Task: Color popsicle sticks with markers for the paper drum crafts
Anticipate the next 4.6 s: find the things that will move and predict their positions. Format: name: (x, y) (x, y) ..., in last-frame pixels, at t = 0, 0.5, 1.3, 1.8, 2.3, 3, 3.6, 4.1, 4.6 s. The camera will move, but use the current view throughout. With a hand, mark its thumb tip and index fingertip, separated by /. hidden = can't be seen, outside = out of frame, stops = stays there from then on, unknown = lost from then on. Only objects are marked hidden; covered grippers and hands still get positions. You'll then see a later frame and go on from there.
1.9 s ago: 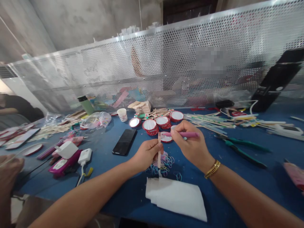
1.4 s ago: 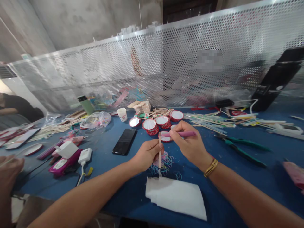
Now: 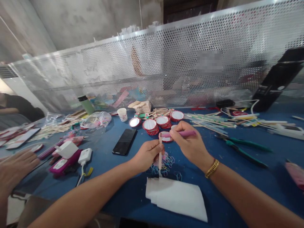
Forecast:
pink marker: (180, 134) (180, 135) (181, 133) (180, 134) (180, 134) (180, 133) (181, 132) (184, 130) (181, 128)
right hand: (171, 130)/(176, 137) (171, 130)/(175, 138) (172, 129)/(176, 136) (170, 130)/(175, 138) (171, 130)/(175, 137) (172, 129)/(176, 137) (173, 129)/(177, 135) (175, 125)/(175, 131) (174, 125)/(173, 128)

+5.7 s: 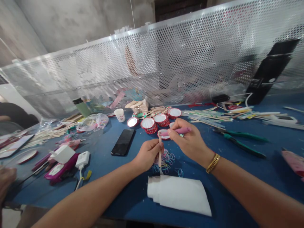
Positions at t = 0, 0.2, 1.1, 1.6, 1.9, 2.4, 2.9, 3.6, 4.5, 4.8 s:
pink marker: (177, 132) (177, 132) (179, 132) (178, 132) (178, 131) (177, 125) (177, 129) stops
right hand: (169, 129)/(176, 135) (169, 129)/(176, 135) (170, 129)/(176, 135) (170, 129)/(176, 136) (171, 129)/(177, 135) (170, 126)/(170, 126) (170, 125)/(175, 131) stops

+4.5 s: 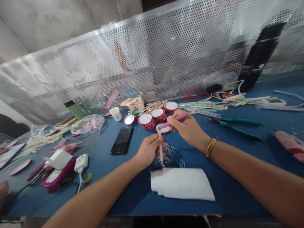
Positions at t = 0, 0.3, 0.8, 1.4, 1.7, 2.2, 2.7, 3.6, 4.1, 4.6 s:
right hand: (167, 118)/(173, 124) (167, 118)/(173, 124) (167, 119)/(173, 124) (167, 119)/(174, 124) (167, 119)/(174, 125) (168, 118)/(174, 124) (169, 117)/(175, 123) (168, 118)/(175, 124) (168, 118)/(174, 124) (167, 115)/(167, 118)

